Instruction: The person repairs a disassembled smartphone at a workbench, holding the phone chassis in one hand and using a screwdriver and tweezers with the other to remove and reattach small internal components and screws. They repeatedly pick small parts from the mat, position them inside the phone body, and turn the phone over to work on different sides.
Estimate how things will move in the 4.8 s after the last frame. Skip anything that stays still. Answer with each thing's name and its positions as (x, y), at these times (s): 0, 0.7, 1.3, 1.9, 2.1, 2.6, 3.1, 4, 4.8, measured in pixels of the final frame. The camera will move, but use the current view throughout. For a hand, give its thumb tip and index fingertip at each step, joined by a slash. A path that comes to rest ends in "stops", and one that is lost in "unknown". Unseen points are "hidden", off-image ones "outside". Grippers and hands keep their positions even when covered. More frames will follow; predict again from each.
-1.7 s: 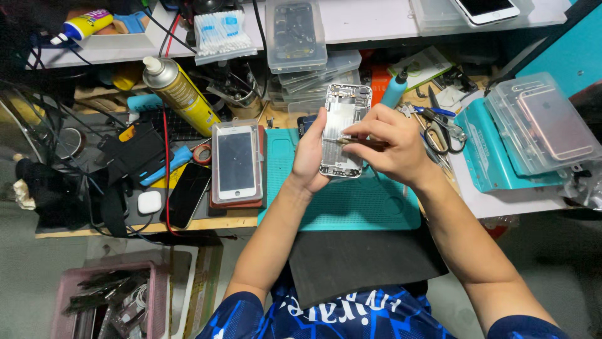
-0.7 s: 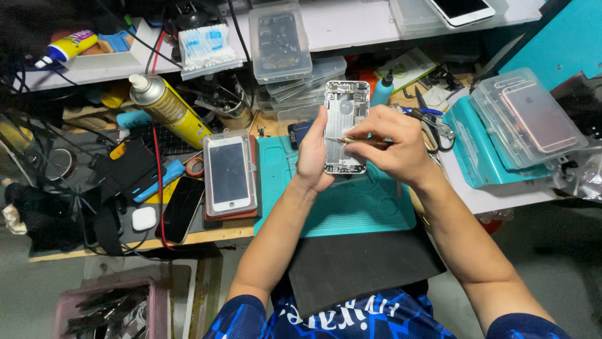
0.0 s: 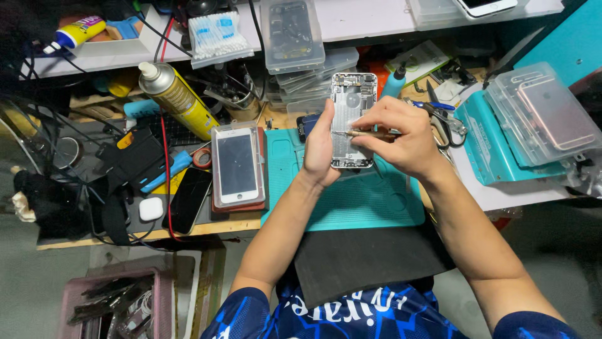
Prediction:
silver phone chassis: (353, 121) (343, 125) (327, 122) (283, 127) (282, 128) (282, 130) (269, 130) (328, 129) (283, 126)
brass-colored precision screwdriver: (371, 135) (376, 133) (402, 109) (356, 136) (357, 140) (329, 160) (311, 165) (392, 119) (336, 154)
left hand: (327, 101)/(363, 96) (315, 102)/(362, 95) (306, 107)/(343, 92) (290, 138)/(285, 112) (289, 136)/(283, 111) (284, 141)/(285, 111) (266, 145)/(260, 109) (337, 141)/(336, 130) (290, 144)/(280, 115)
right hand: (357, 138)/(358, 126) (362, 139)/(366, 125) (406, 109)/(406, 111) (348, 140)/(347, 134) (350, 144)/(346, 138) (322, 166)/(314, 160) (306, 170)/(304, 164) (370, 127)/(372, 124) (329, 165)/(331, 158)

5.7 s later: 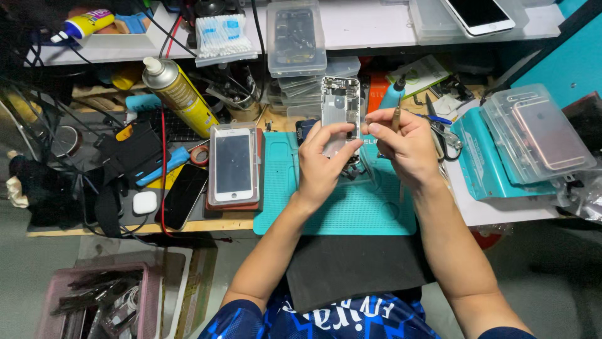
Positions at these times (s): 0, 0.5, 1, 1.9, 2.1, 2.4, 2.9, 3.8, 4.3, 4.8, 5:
silver phone chassis: (340, 114) (332, 114) (328, 115) (333, 130) (333, 131) (329, 129) (334, 128) (354, 135) (351, 139) stops
brass-colored precision screwdriver: (396, 121) (386, 128) (382, 132) (374, 148) (372, 153) (373, 158) (374, 158) (410, 135) (360, 160) (351, 160) (351, 161)
tiny metal phone component: (365, 128) (354, 136) (349, 139) (342, 141) (340, 143) (343, 143) hidden hidden hidden hidden hidden
left hand: (360, 144)/(351, 127) (349, 141)/(346, 128) (341, 146)/(342, 139) (333, 140)/(338, 140) (332, 140)/(338, 142) (333, 141)/(337, 142) (338, 143)/(340, 137) (339, 148)/(340, 123) (336, 158)/(340, 128) (332, 160)/(339, 129) (331, 160)/(338, 131)
right hand: (374, 128)/(370, 118) (363, 135)/(360, 132) (359, 142)/(358, 138) (348, 145)/(348, 134) (346, 145)/(348, 136) (347, 147)/(349, 137) (353, 146)/(357, 137) (384, 129)/(386, 125) (345, 157)/(342, 146) (340, 163)/(333, 150) (341, 162)/(333, 150)

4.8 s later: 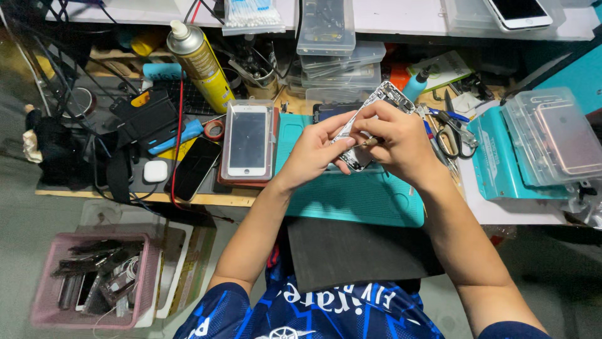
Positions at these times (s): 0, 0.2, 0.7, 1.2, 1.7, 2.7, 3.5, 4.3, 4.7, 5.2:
silver phone chassis: (373, 122) (372, 124) (374, 126) (362, 115) (355, 105) (356, 109) (354, 109) (305, 86) (293, 88) (299, 89)
brass-colored precision screwdriver: (373, 142) (372, 143) (370, 142) (408, 127) (374, 117) (371, 122) (372, 123) (392, 134) (371, 144) (363, 144)
left hand: (352, 141)/(361, 111) (351, 141)/(360, 113) (347, 136)/(358, 117) (332, 123)/(346, 106) (334, 121)/(346, 107) (338, 128)/(350, 120) (340, 129)/(346, 124) (298, 111)/(302, 101) (289, 111)/(290, 100) (293, 114)/(292, 94)
right hand: (361, 144)/(356, 130) (361, 143)/(355, 130) (358, 140)/(355, 131) (382, 109)/(391, 97) (353, 115)/(352, 112) (359, 119)/(363, 118) (357, 120)/(358, 116) (381, 136)/(376, 126) (359, 148)/(357, 141) (351, 150)/(351, 142)

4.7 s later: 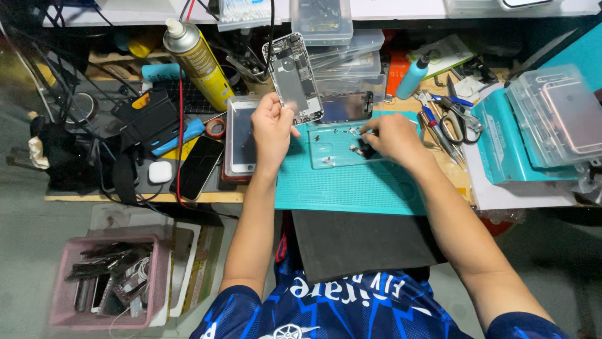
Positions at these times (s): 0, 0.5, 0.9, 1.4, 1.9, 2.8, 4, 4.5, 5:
silver phone chassis: (293, 79) (299, 80) (293, 82) (328, 89) (355, 86) stops
brass-colored precision screwdriver: (374, 132) (367, 133) (363, 131) (398, 118) (374, 116) stops
left hand: (290, 103)/(291, 92) (295, 105)/(293, 85) (289, 106)/(286, 89) (316, 116)/(316, 90) (335, 115)/(342, 90) (336, 118)/(343, 92) (336, 118)/(343, 91) (338, 117)/(344, 93) (336, 116)/(334, 85)
right hand: (363, 137)/(360, 130) (355, 139)/(354, 132) (354, 135)/(352, 127) (381, 121)/(378, 112) (359, 121)/(356, 108) (356, 123)/(354, 109) (356, 121)/(354, 107) (358, 121)/(356, 107) (361, 119)/(359, 109)

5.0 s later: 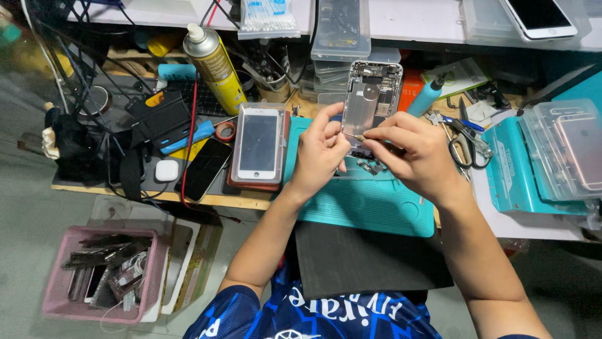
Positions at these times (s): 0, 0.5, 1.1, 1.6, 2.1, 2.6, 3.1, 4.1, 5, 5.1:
silver phone chassis: (371, 107) (369, 106) (369, 108) (370, 109) (370, 109) (371, 109) (371, 110) (394, 118) (394, 114) (393, 113)
brass-colored precision screwdriver: (384, 144) (383, 145) (386, 147) (385, 143) (384, 143) (384, 142) (384, 142) (403, 142) stops
left hand: (344, 137)/(345, 105) (345, 138)/(343, 104) (344, 137)/(344, 105) (344, 139)/(344, 107) (343, 139)/(344, 108) (345, 139)/(345, 108) (346, 141)/(350, 109) (364, 130)/(370, 104) (366, 132)/(375, 101) (367, 129)/(377, 100)
right hand: (370, 143)/(369, 134) (370, 144)/(368, 138) (371, 148)/(370, 139) (369, 145)/(370, 134) (368, 146)/(368, 134) (368, 145)/(368, 134) (369, 148)/(368, 131) (384, 137)/(389, 127) (388, 133)/(393, 123) (388, 136)/(393, 122)

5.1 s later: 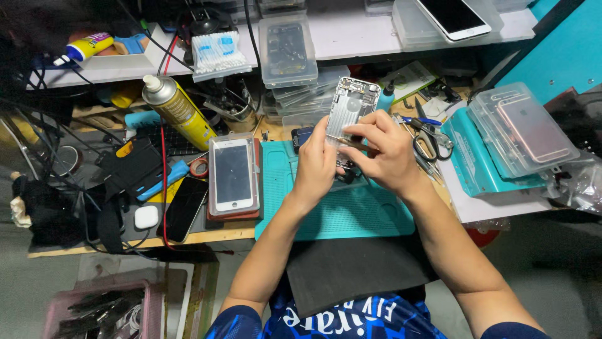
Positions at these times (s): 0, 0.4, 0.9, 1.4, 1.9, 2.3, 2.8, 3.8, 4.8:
silver phone chassis: (350, 123) (356, 118) (359, 118) (360, 124) (360, 123) (360, 120) (363, 122) (358, 122) (281, 127)
brass-colored precision screwdriver: (361, 146) (370, 146) (369, 146) (367, 149) (366, 147) (368, 145) (375, 145) (369, 146) (351, 161)
left hand: (329, 142)/(333, 114) (334, 140)/(337, 111) (336, 140)/(343, 112) (335, 143)/(342, 115) (333, 143)/(341, 114) (334, 140)/(343, 112) (337, 141)/(346, 112) (335, 142)/(344, 114) (274, 147)/(267, 123)
right hand: (347, 145)/(348, 132) (353, 144)/(356, 133) (352, 147)/(355, 133) (352, 147)/(357, 138) (350, 150)/(355, 135) (351, 147)/(359, 131) (356, 142)/(363, 134) (353, 147)/(357, 137) (343, 167)/(342, 161)

